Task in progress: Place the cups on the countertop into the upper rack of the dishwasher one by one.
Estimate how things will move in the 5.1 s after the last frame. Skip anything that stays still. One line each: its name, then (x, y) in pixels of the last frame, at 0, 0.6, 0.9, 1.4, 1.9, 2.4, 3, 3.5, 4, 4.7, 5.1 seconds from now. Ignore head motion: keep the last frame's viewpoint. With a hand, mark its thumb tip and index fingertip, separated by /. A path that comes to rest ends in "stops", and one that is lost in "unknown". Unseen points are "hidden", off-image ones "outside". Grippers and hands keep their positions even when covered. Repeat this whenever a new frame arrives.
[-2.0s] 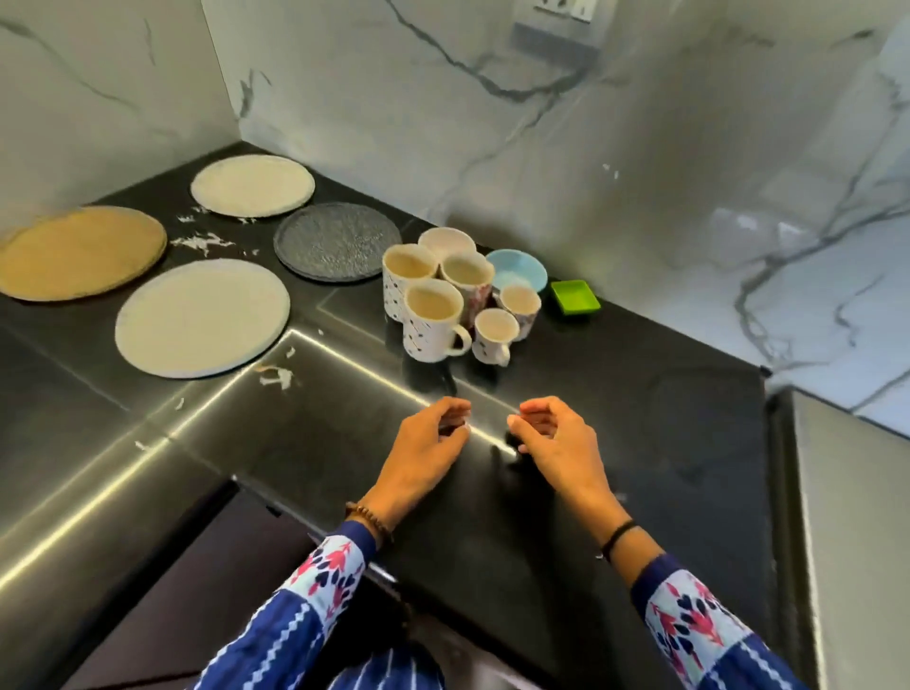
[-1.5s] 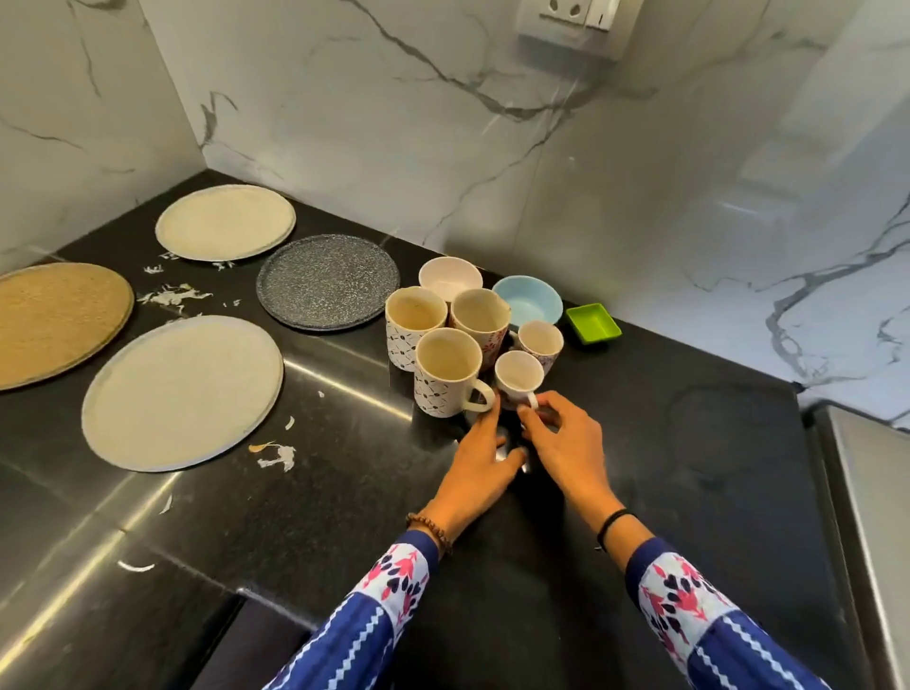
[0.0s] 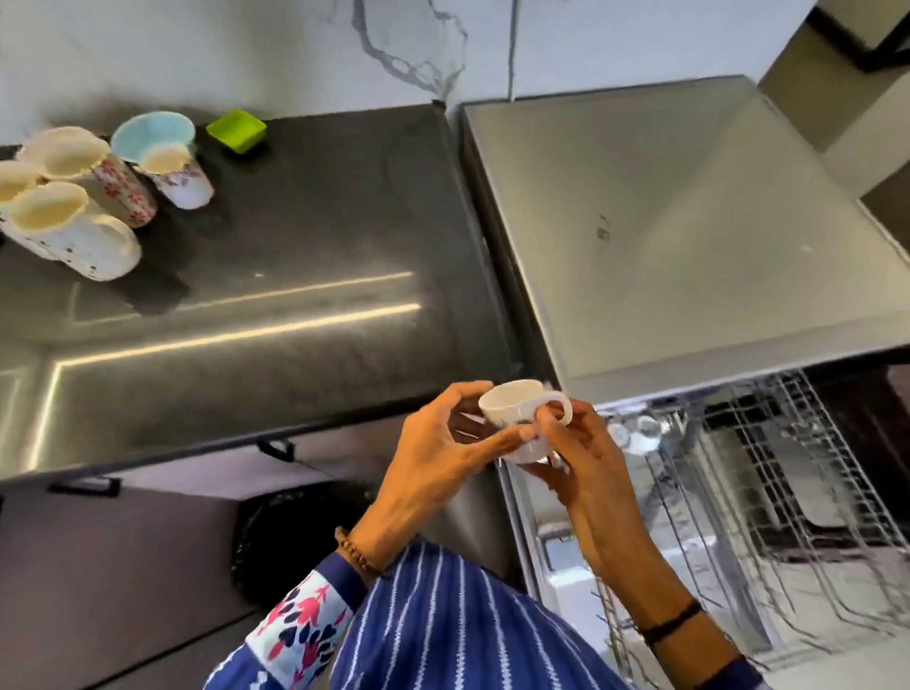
small white cup with blue flowers: (519, 418) (650, 516) (650, 478) (624, 476) (624, 478) (626, 480) stops
left hand: (530, 439)/(502, 390) (640, 554)/(626, 507) (601, 519)/(599, 480) (598, 517)/(594, 475) (599, 517)/(595, 474) (599, 514)/(597, 471) (524, 473)/(508, 422) (312, 366)/(290, 334) (126, 290)/(98, 264) (199, 215)/(137, 185) (198, 211)/(145, 176)
right hand: (544, 421)/(539, 397) (653, 516)/(648, 505) (640, 482)/(658, 467) (614, 482)/(639, 464) (616, 487)/(636, 467) (622, 509)/(636, 483) (533, 479)/(540, 461) (316, 365)/(318, 350) (155, 261)/(161, 253) (152, 197)/(176, 147) (147, 189)/(164, 145)

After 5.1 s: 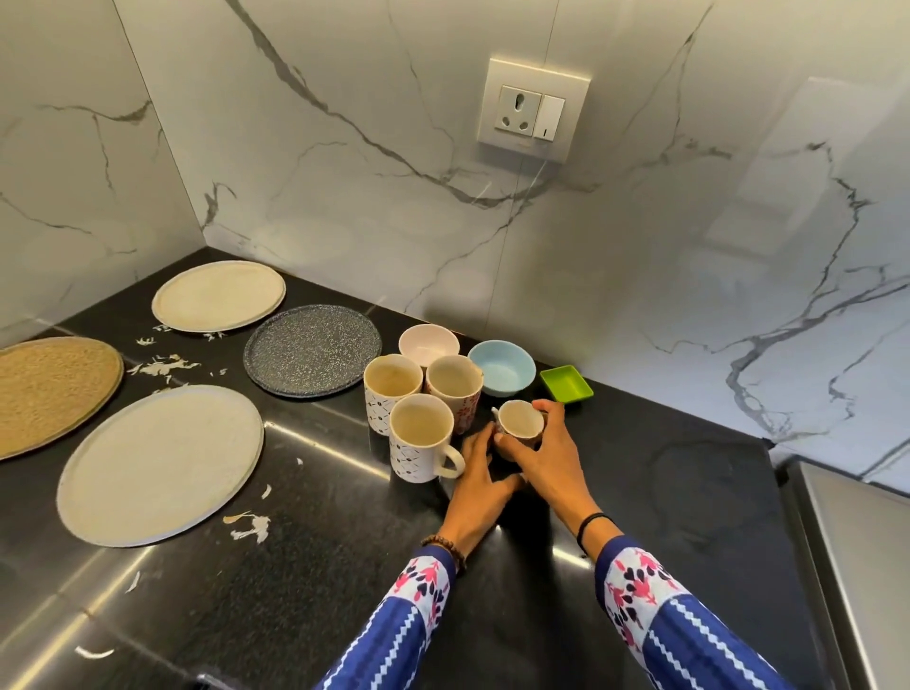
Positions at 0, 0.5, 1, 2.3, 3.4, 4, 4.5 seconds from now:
small white cup with floral band: (518, 427) (571, 560) outside outside outside outside outside
left hand: (526, 477)/(496, 418) (568, 603)/(555, 539) outside outside outside outside outside
right hand: (496, 437)/(529, 405) (551, 576)/(592, 539) outside outside outside outside outside

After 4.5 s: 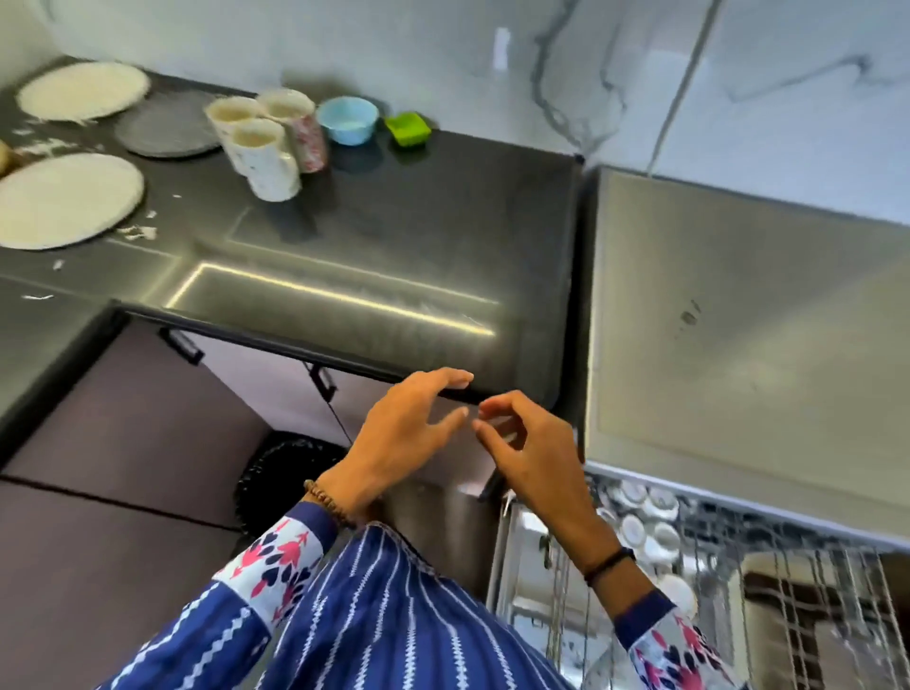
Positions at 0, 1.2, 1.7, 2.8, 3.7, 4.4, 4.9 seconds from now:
white mug with black lattice pattern: (264, 159) (257, 146) (273, 157) (506, 413) (672, 674) (627, 633) (631, 637)
left hand: (466, 412)/(471, 375) (276, 185)/(247, 160) (290, 197)/(271, 167) (519, 451)/(519, 382) (560, 637)/(586, 603) (560, 636)/(579, 606) (571, 635)/(586, 607)
right hand: (476, 425)/(480, 413) (281, 165)/(286, 175) (304, 180)/(301, 192) (536, 432)/(547, 417) (639, 685)/(689, 670) (600, 643)/(649, 617) (600, 648)/(649, 632)

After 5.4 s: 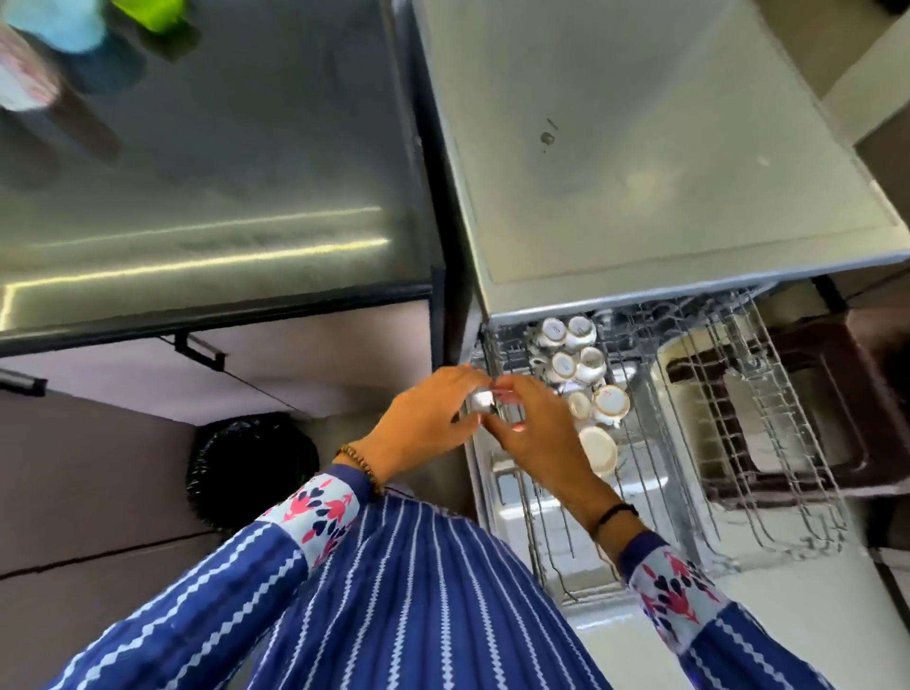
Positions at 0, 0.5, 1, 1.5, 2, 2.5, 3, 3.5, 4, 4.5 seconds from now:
white mug with red flowers: (20, 71) (20, 71) (20, 71) (20, 71) (6, 43) (27, 60) (62, 113) (236, 152) (540, 363) (655, 459)
left hand: (481, 412)/(494, 373) (249, 265)/(232, 224) (71, 171)/(39, 134) (42, 99)/outside (39, 104)/outside (47, 79)/outside (86, 121)/(23, 84) (251, 190)/(223, 113) (550, 410)/(538, 319) (567, 483)/(568, 437)
right hand: (481, 414)/(491, 387) (256, 261)/(248, 239) (77, 129)/(74, 116) outside/(60, 58) outside/(9, 16) outside/(43, 54) (105, 90)/(105, 119) (308, 151)/(261, 149) (572, 368)/(538, 355) (682, 448)/(659, 450)

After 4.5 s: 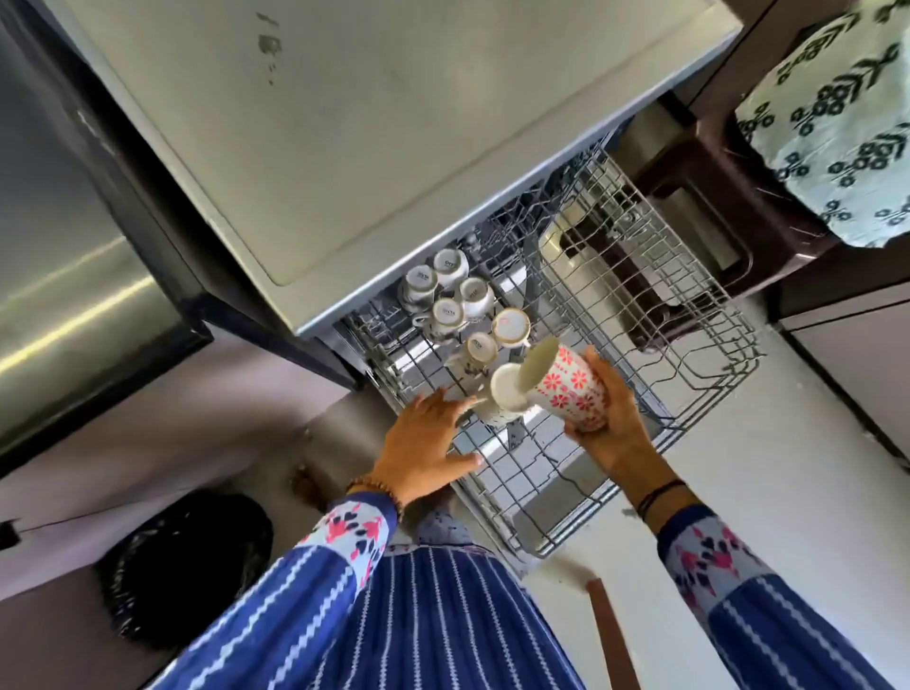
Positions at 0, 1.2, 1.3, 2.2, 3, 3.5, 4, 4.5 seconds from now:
white mug with red flowers: (564, 384) (552, 359) (553, 367) (552, 373) (561, 369) stops
left hand: (490, 451)/(473, 396) (475, 459)/(462, 428) (475, 458)/(463, 427) (469, 449)/(466, 424) (135, 451)/(127, 408) outside outside outside
right hand: (586, 356)/(567, 366) (543, 391)/(546, 330) (545, 400)/(545, 340) (555, 405)/(559, 352) (155, 444)/(162, 424) outside outside outside

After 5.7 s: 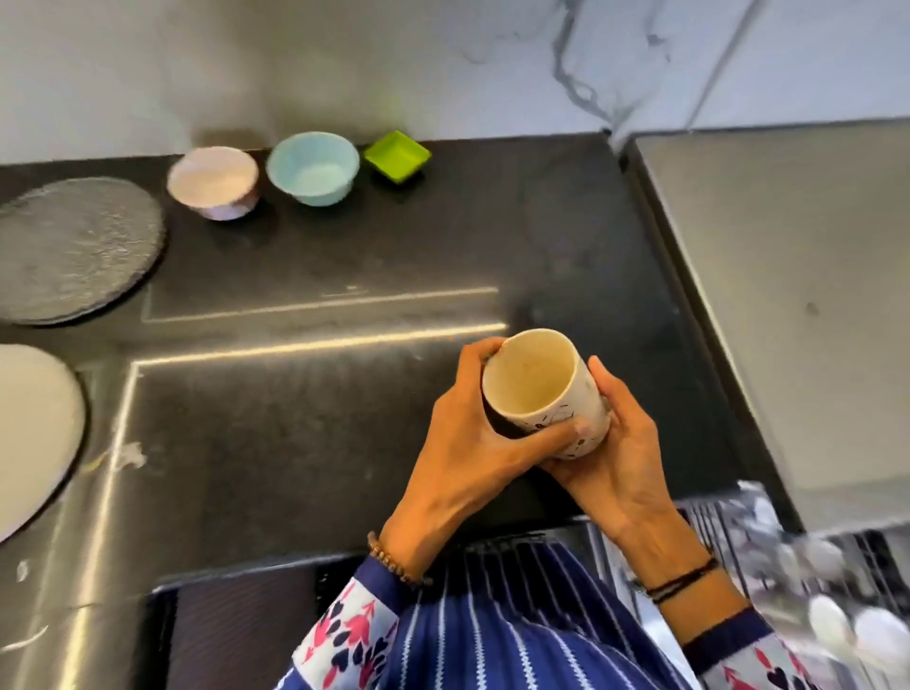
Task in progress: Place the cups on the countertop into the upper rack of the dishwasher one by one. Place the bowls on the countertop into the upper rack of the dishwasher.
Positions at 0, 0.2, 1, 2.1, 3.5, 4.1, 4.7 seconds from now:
white mug with black lattice pattern: (547, 393) (681, 451) outside outside hidden hidden hidden
left hand: (580, 436)/(521, 348) (713, 501)/(661, 401) outside (796, 683)/(786, 643) (797, 581)/(787, 534) (426, 468)/(407, 432) (262, 319)/(247, 293)
right hand: (589, 366)/(538, 372) (727, 427)/(671, 429) outside outside/(901, 687) (808, 596)/(813, 562) (443, 473)/(437, 447) (264, 323)/(257, 303)

